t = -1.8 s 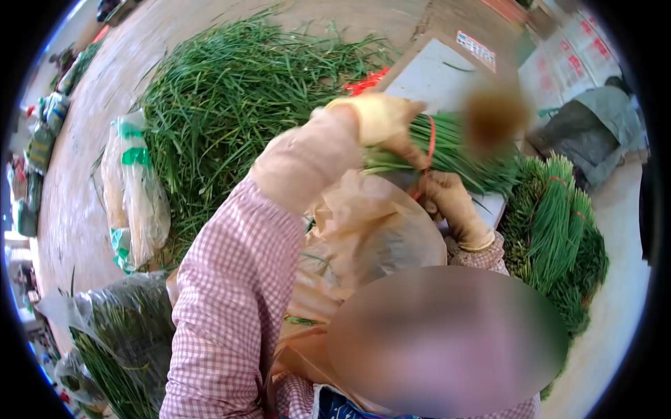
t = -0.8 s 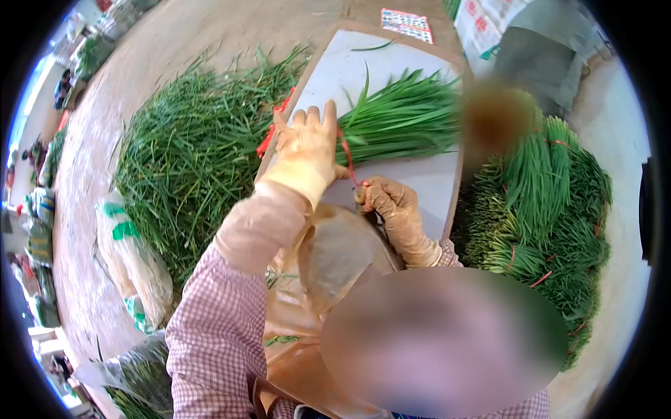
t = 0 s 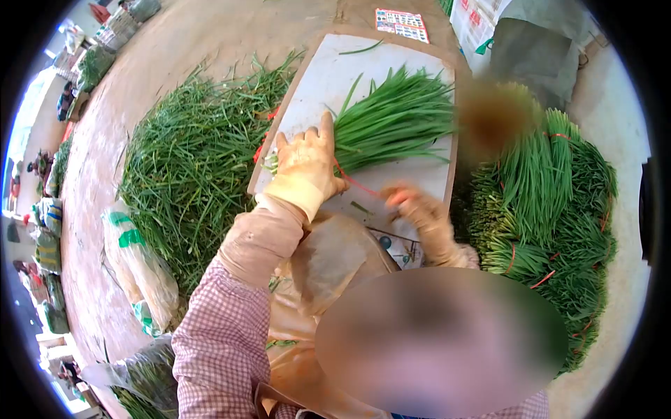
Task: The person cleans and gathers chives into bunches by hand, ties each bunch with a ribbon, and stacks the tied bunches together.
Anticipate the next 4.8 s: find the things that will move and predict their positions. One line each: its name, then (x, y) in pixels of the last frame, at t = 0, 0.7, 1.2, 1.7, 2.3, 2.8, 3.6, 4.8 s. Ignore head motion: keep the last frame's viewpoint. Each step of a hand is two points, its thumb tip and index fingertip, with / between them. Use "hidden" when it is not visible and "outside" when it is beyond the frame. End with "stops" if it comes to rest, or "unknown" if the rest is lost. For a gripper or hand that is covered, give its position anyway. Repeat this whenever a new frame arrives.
bunch of green chives: (372, 128) (344, 150) (263, 184) (303, 174) (313, 172) (247, 132) (190, 347) outside
red ribbon: (354, 182) (352, 182) (265, 194) (322, 204) (321, 185) (258, 164) (223, 360) outside
left hand: (343, 186)/(323, 116) (257, 221)/(234, 190) (237, 223)/(230, 206) (275, 168)/(276, 171) (285, 190)/(288, 190) (231, 223)/(226, 202) (229, 324)/(194, 277) (246, 416)/(155, 295)
right hand: (402, 202)/(394, 203) (313, 146)/(319, 128) (330, 224)/(311, 225) (293, 164)/(294, 151) (325, 183)/(299, 151) (269, 158)/(262, 83) (157, 339)/(123, 299) outside/(370, 278)

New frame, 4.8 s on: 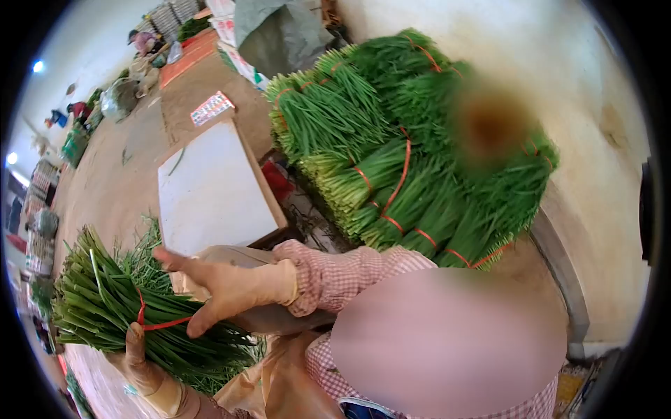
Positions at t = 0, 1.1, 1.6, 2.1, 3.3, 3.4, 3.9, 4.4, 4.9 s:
bunch of green chives: (147, 314) (447, 119) (469, 174) (470, 178) hidden hidden hidden hidden hidden
red ribbon: (145, 319) (458, 144) (496, 206) (501, 207) hidden hidden hidden hidden hidden
red ribbon: hidden hidden hidden hidden (149, 264) (145, 258) (111, 242) (221, 187) hidden
left hand: (129, 324)/(103, 298) (179, 333)/(177, 327) (215, 355)/(212, 350) (213, 360)/(209, 355) (214, 399)/(198, 388) (215, 398)/(199, 387) (221, 401)/(202, 391) outside/(196, 413) unknown
right hand: (197, 342)/(165, 253) (483, 113)/(475, 108) (492, 191)/(476, 193) (474, 204)/(478, 199) (160, 256)/(162, 252) (156, 254)/(158, 252) (123, 246)/(130, 248) (192, 185)/(189, 179) unknown

